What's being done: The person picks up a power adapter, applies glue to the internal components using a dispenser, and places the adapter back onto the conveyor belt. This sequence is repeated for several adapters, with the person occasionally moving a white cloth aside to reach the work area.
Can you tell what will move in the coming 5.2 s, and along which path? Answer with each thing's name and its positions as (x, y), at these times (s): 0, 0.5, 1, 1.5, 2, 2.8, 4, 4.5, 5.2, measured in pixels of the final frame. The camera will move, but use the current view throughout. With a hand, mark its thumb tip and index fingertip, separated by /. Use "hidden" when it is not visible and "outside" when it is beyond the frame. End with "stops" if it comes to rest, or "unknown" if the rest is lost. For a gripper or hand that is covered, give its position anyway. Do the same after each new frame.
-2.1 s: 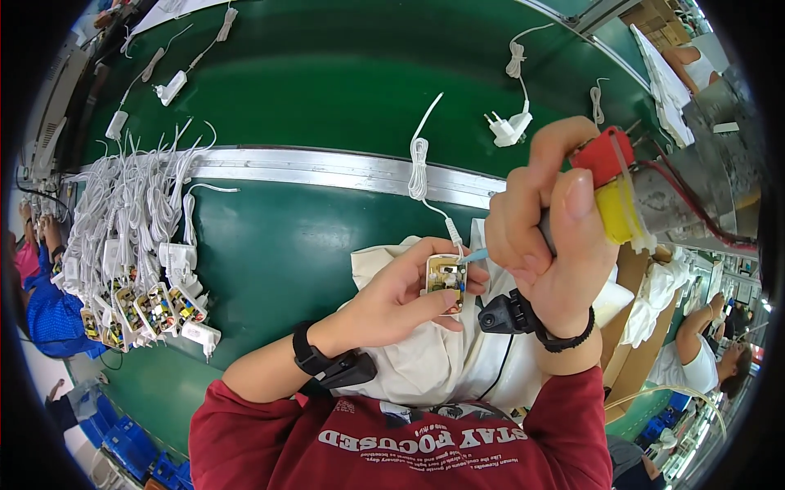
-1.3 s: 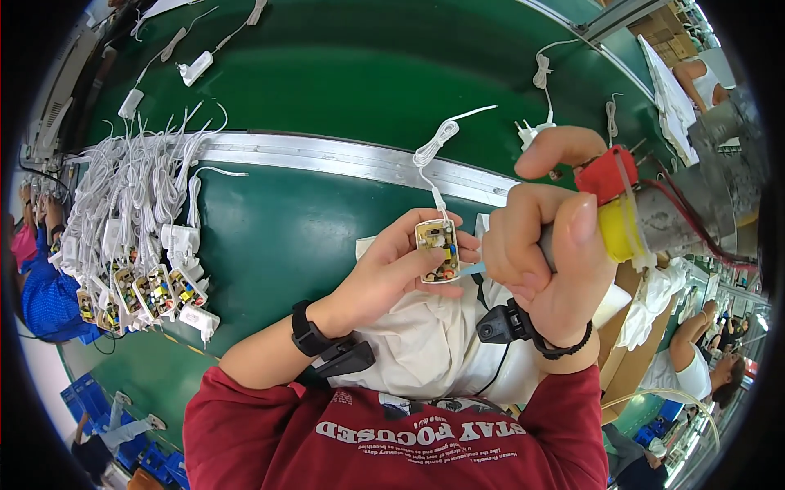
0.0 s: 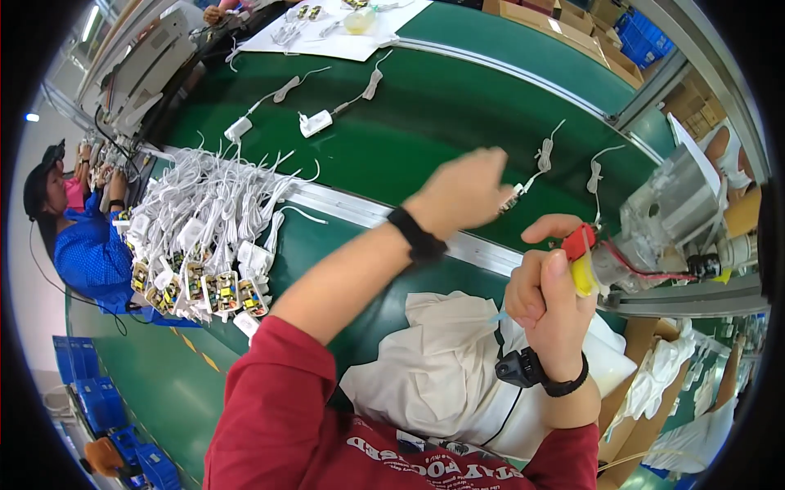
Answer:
glue dispenser with red switch: (585, 272) (582, 268) (601, 254) (592, 264) (589, 282) (572, 291) (574, 274) (576, 271) (590, 259)
white power adapter with cord: (510, 197) (526, 209) (526, 209) (526, 209) (526, 209) (526, 209) hidden hidden hidden
white power adapter with cord: (315, 122) (394, 144) (485, 328) (479, 325) (470, 304) (473, 307) (513, 211) stops
white power adapter with cord: (238, 129) (238, 129) (238, 129) (238, 129) (238, 129) (238, 129) (238, 129) (404, 130) (476, 331)
left hand: (497, 186)/(492, 158) (390, 139)/(387, 133) (480, 335)/(497, 306) (475, 342)/(497, 306) (468, 315)/(485, 289) (469, 313)/(491, 290) (399, 135)/(396, 111) (403, 132)/(389, 129) (478, 345)/(494, 312)
right hand: (552, 249)/(531, 234) (547, 242)/(527, 232) (564, 228)/(552, 224) (548, 247)/(548, 248) (545, 260)/(539, 256) (532, 276)/(529, 271) (537, 251)/(524, 245) (538, 246)/(525, 241) (556, 236)/(544, 235)

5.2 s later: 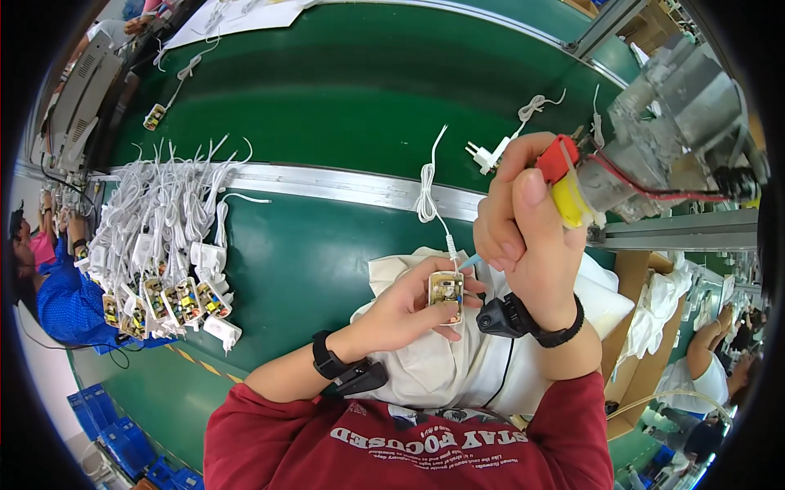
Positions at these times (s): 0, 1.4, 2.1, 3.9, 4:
glue dispenser with red switch: (572, 197) (564, 237) (551, 248) (540, 234) (545, 227)
white power adapter with cord: (445, 296) (420, 279) (427, 282) (437, 206) (437, 206)
left hand: (455, 306)/(468, 265) (435, 275)/(451, 248) (430, 262)/(459, 247) (437, 296)/(442, 278) (435, 293)/(439, 275)
right hand: (522, 171)/(507, 173) (503, 225)/(488, 208) (501, 233)/(480, 212) (495, 203)/(464, 208) (505, 196)/(474, 201)

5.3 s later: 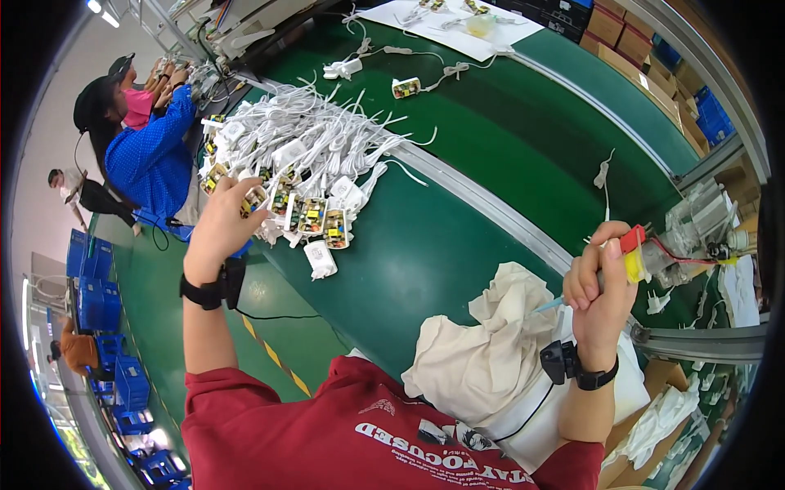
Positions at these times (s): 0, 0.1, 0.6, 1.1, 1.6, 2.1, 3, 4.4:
glue dispenser with red switch: (635, 263) (635, 265) (636, 264) (650, 261) (644, 265) (645, 272) (634, 282) (633, 270)
white power adapter with cord: (251, 200) (245, 191) (444, 73) (525, 313) (529, 317) (529, 298) (543, 292) (606, 211)
white power adapter with cord: (406, 87) (406, 87) (406, 87) (406, 87) (406, 87) (406, 87) (406, 87) (512, 133)
left hand: (259, 213)/(255, 182) (254, 203)/(247, 177) (429, 62)/(466, 57) (532, 319)/(548, 298) (530, 331)/(550, 308) (530, 304)/(545, 290) (533, 296)/(554, 288) (501, 143)/(497, 133)
right hand: (614, 237)/(599, 239) (613, 237)/(600, 240) (614, 238)/(602, 238) (627, 235)/(622, 236) (626, 236)/(614, 250) (632, 242)/(612, 252) (603, 264)/(593, 264) (614, 237)/(601, 234)

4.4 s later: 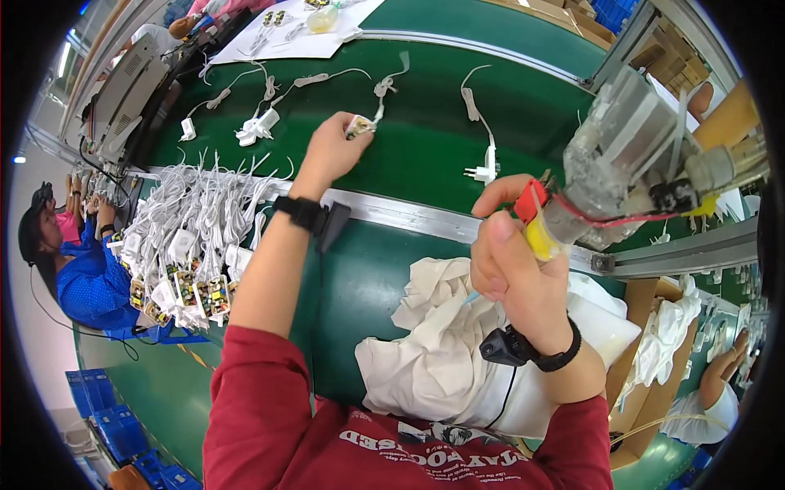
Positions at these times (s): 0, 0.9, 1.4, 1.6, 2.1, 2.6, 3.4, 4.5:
glue dispenser with red switch: (543, 236) (555, 222) (566, 232) (547, 245) (550, 246) (535, 257) (553, 237) (556, 221)
white power adapter with cord: (359, 126) (450, 305) (442, 291) (434, 288) (437, 287) (446, 293) (446, 287) (480, 152)
white cloth: (429, 343) (429, 343) (429, 343) (429, 343) (429, 343) (429, 343) (429, 343) (431, 315)
left hand: (366, 136)/(360, 126) (462, 319)/(478, 286) (453, 298)/(469, 274) (447, 292)/(466, 267) (448, 292)/(467, 267) (448, 297)/(471, 267) (450, 291)/(471, 266) (476, 184)/(478, 148)
right hand: (496, 209)/(484, 206) (518, 192)/(513, 214) (526, 207)/(508, 213) (495, 232)/(500, 228) (497, 233)/(484, 219) (485, 244)/(490, 241) (516, 210)/(498, 209) (517, 193)/(500, 197)

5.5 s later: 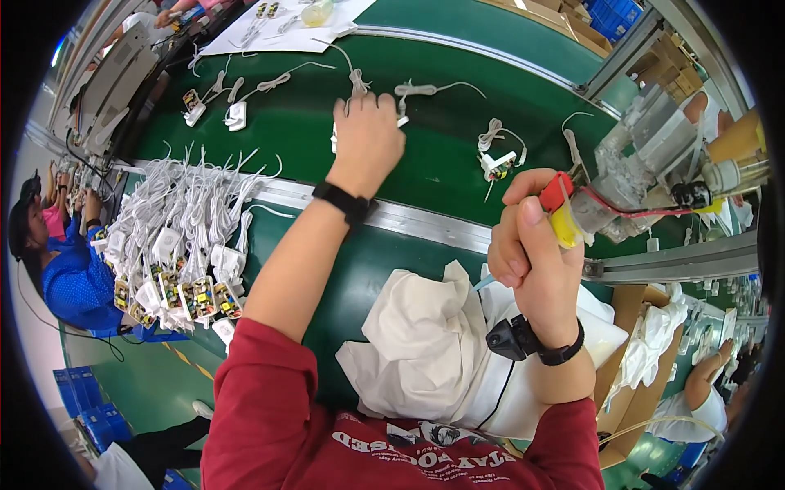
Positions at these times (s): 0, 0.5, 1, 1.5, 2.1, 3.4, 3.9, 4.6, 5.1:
glue dispenser with red switch: (567, 224) (593, 206) (569, 217) (570, 219) (563, 240) (553, 244) (554, 237) (566, 221) (570, 223)
white power adapter with cord: (400, 122) (446, 277) (454, 280) (455, 282) (442, 271) (523, 172) stops
white power adapter with cord: (336, 138) (336, 138) (336, 138) (336, 138) (336, 138) (336, 138) (458, 153) (459, 288) (456, 289)
left hand: (391, 124)/(380, 106) (462, 284)/(458, 268) (463, 306)/(478, 278) (461, 307)/(477, 276) (452, 286)/(467, 259) (520, 212)/(538, 181) (460, 174)/(449, 146) (464, 309)/(480, 276) (464, 308)/(479, 278)
right hand: (528, 194)/(512, 197) (557, 177)/(540, 180) (538, 185)/(523, 202) (530, 193)/(517, 193) (516, 223)/(510, 218) (511, 225)/(492, 217) (514, 209)/(496, 206) (523, 197)/(517, 202) (527, 199)/(518, 203)

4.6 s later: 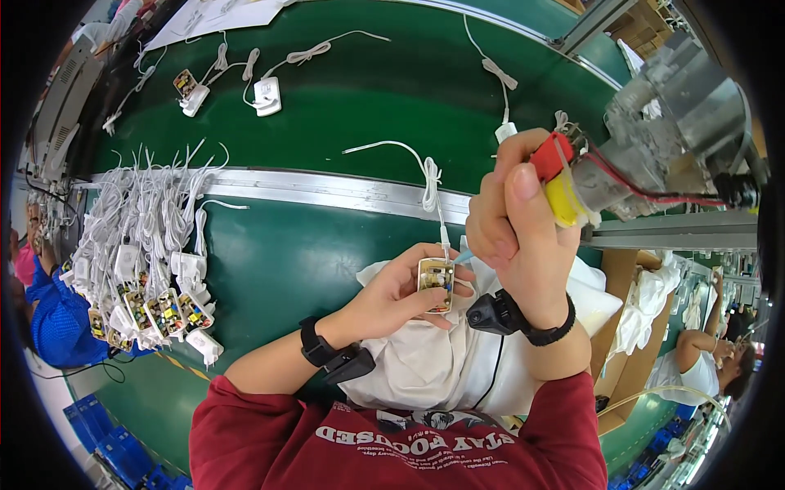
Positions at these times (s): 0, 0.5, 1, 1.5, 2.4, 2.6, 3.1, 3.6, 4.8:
glue dispenser with red switch: (565, 197) (571, 200) (562, 225) (546, 239) (552, 223) (548, 215) (585, 189) (566, 196) (569, 222)
white power adapter with cord: (435, 284) (432, 285) (411, 269) (417, 273) (465, 134) (475, 143) stops
white power adapter with cord: (267, 96) (267, 96) (267, 96) (267, 96) (267, 96) (306, 134) (440, 274) (432, 282) (411, 268)
left hand: (445, 292)/(459, 252) (444, 291)/(458, 255) (427, 263)/(442, 238) (418, 248)/(452, 236) (466, 153)/(457, 112) (391, 100)/(358, 63) (433, 253)/(443, 229) (446, 289)/(462, 254) (429, 254)/(455, 233)
right hand: (510, 169)/(501, 173) (516, 172)/(502, 174) (514, 198)/(493, 201) (488, 224)/(482, 216) (507, 187)/(478, 187) (495, 185)/(476, 185) (533, 158)/(514, 157) (521, 156)/(506, 175) (504, 205)/(492, 195)

